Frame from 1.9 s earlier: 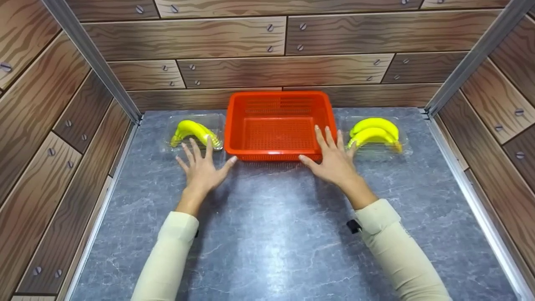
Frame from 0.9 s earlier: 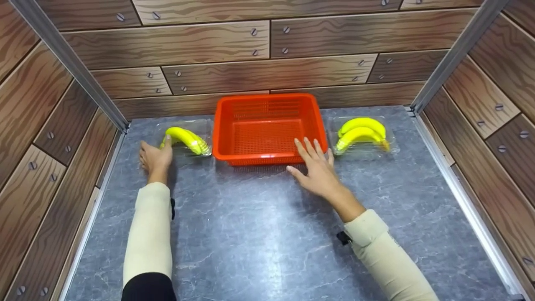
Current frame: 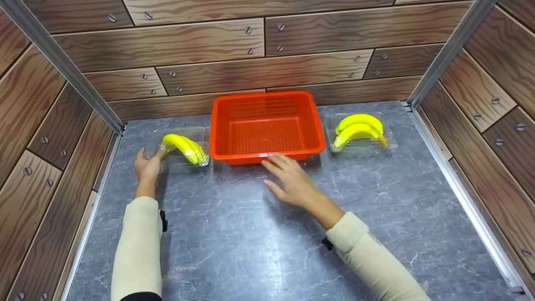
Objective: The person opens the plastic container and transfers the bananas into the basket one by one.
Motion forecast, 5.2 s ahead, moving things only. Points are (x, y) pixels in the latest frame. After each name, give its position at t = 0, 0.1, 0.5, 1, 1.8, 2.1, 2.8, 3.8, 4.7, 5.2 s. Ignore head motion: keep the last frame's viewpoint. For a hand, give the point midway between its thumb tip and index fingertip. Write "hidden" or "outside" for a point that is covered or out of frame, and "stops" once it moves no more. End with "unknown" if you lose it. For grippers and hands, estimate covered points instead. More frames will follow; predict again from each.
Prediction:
clear plastic clamshell container: (181, 148) (181, 149) (183, 158) (185, 168) (184, 174) (187, 178) (190, 186) (221, 186) (238, 179) (246, 183)
yellow banana bunch: (184, 145) (184, 147) (186, 156) (188, 165) (188, 169) (190, 173) (192, 180) (223, 179) (242, 173) (249, 177)
left hand: (163, 151) (163, 153) (164, 161) (168, 171) (170, 178) (172, 183) (174, 189) (207, 185) (226, 180) (231, 185)
right hand: (271, 175) (264, 180) (237, 184) (221, 174) (220, 174) (222, 177) (226, 185) (257, 181) (276, 176) (283, 181)

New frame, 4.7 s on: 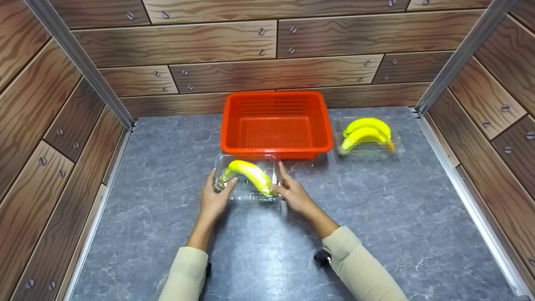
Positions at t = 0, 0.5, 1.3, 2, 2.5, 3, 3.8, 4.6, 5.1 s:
clear plastic clamshell container: (247, 177) (254, 181) (257, 189) stops
yellow banana bunch: (250, 171) (257, 175) stops
left hand: (233, 178) (239, 183) (240, 200) stops
right hand: (283, 176) (290, 181) (294, 187) (260, 197) (255, 194) stops

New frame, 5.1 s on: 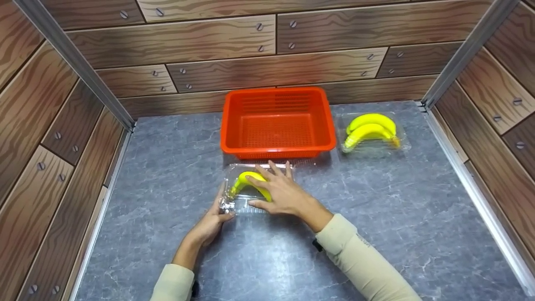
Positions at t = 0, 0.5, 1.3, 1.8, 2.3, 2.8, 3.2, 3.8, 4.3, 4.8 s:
right hand: (256, 193) (256, 193) (269, 191) (274, 195) (273, 196) (273, 194) (273, 194) (273, 193) (273, 190) (273, 188)

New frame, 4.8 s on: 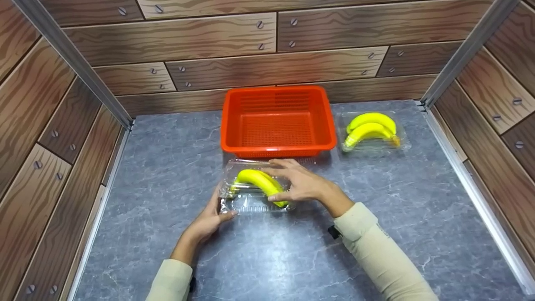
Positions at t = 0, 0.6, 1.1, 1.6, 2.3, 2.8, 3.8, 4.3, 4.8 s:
clear plastic clamshell container: (256, 186) (257, 186) (257, 186) (251, 185) (249, 183) (248, 181) (243, 184) stops
yellow banana bunch: (260, 180) (260, 180) (260, 180) (260, 180) (260, 180) (260, 180) (246, 193) (245, 190) (246, 185)
left hand: (239, 199) (240, 198) (239, 199) (233, 203) (230, 206) stops
right hand: (273, 187) (277, 181) (281, 168) (281, 148) (285, 138) (292, 157) (254, 199) (256, 193) (261, 187)

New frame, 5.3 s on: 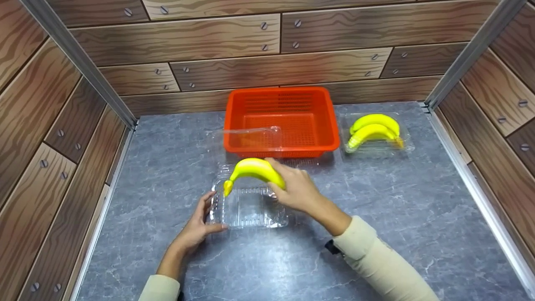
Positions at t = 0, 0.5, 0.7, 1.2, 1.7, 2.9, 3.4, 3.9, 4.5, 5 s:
yellow banana bunch: (260, 170) (301, 149) (310, 145) (324, 132) (322, 124) (299, 105) (296, 111) (301, 117) stops
right hand: (275, 175) (317, 158) (326, 154) (340, 142) (339, 134) (314, 118) (311, 122) (316, 128) (310, 135) (309, 134)

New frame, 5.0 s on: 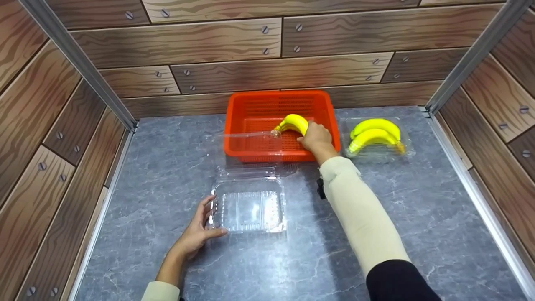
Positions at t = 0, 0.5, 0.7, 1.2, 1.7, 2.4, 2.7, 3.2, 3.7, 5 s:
clear plastic clamshell container: (247, 187) (248, 188) (247, 187) (247, 188) (248, 188) (248, 188) (247, 188) (230, 187) (209, 189) (201, 176)
left hand: (231, 215) (231, 215) (231, 215) (231, 215) (231, 215) (230, 216) (229, 216) (215, 216) (191, 218) (179, 199)
right hand: (310, 138) (310, 137) (311, 131) (312, 145) (290, 189) (285, 200) (283, 200) (268, 199) (246, 198) (237, 189)

